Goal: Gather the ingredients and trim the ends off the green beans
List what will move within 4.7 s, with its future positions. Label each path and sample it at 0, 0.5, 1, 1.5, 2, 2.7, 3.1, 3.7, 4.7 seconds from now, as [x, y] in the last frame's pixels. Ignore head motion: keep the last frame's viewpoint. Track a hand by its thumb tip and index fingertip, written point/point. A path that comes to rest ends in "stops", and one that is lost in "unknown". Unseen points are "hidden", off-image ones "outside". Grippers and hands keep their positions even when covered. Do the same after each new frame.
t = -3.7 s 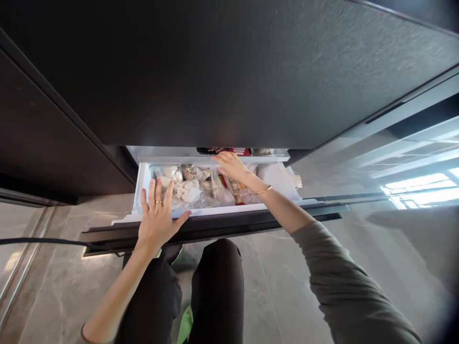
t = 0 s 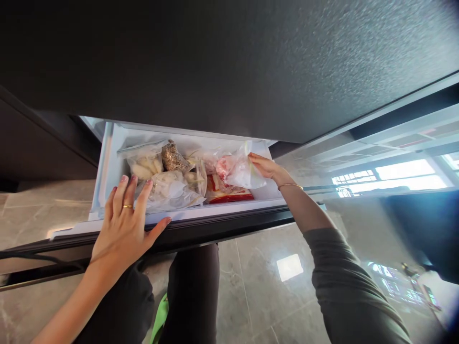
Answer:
white freezer drawer with dark front: [195, 222] [208, 243] [208, 243] [205, 222] [203, 195] [208, 164] [260, 132] hidden hidden
clear zip bag of frozen meat: [232, 169] [214, 170] [146, 147] [137, 126] [140, 120] [142, 144] [174, 120] hidden hidden
left hand: [167, 215]/[150, 181] [181, 201]/[170, 168] [136, 157]/[155, 156] [123, 160]/[136, 152] [126, 183]/[131, 162] [137, 176]/[129, 168] [127, 148]/[134, 150] unknown
right hand: [246, 159]/[240, 157] [233, 150]/[227, 149] [211, 206]/[199, 183] [201, 238]/[206, 216] [192, 206]/[208, 183] [183, 163]/[184, 158] [182, 133]/[173, 127] unknown

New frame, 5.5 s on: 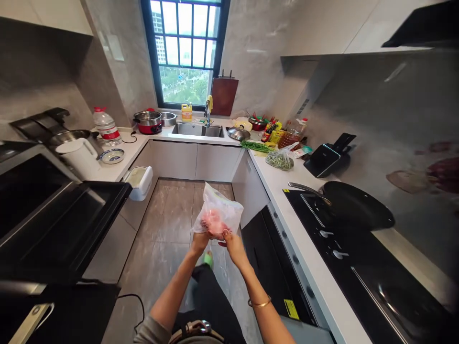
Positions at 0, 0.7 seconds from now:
clear zip bag of frozen meat: [217, 214] [208, 134]
left hand: [212, 230]/[212, 219] [207, 138]/[205, 136]
right hand: [221, 230]/[215, 229] [207, 140]/[209, 139]

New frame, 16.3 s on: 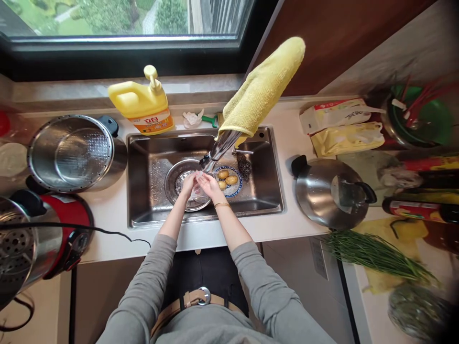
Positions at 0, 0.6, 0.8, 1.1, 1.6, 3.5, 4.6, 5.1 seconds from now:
left hand: [196, 173]/[200, 175] [199, 195]/[202, 189] [200, 176]/[203, 174] [198, 182]/[197, 179] [193, 197]/[195, 187] [192, 199]/[192, 199] [197, 172]/[200, 174] [201, 200]/[197, 199]
right hand: [202, 175]/[201, 174] [205, 188]/[203, 185] [204, 185]/[202, 182] [208, 192]/[206, 188] [212, 196]/[209, 193] [202, 182]/[199, 181] [214, 188]/[212, 185] [214, 191]/[212, 188]

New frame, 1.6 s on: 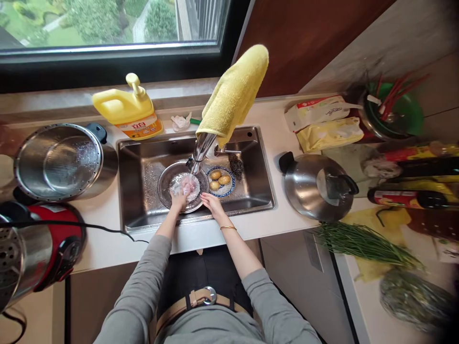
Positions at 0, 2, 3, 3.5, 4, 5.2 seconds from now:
clear zip bag of frozen meat: [186, 185] [184, 190] [189, 190] [187, 188] [190, 195] [190, 195]
left hand: [187, 199]/[189, 188] [186, 200]/[186, 201] [189, 174]/[192, 176] [195, 202]/[191, 201] [182, 169]/[188, 171] [188, 197]/[187, 198]
right hand: [205, 197]/[202, 194] [194, 183]/[191, 183] [207, 189]/[204, 185] [207, 192]/[204, 189] [185, 172]/[185, 171] [212, 202]/[217, 200]

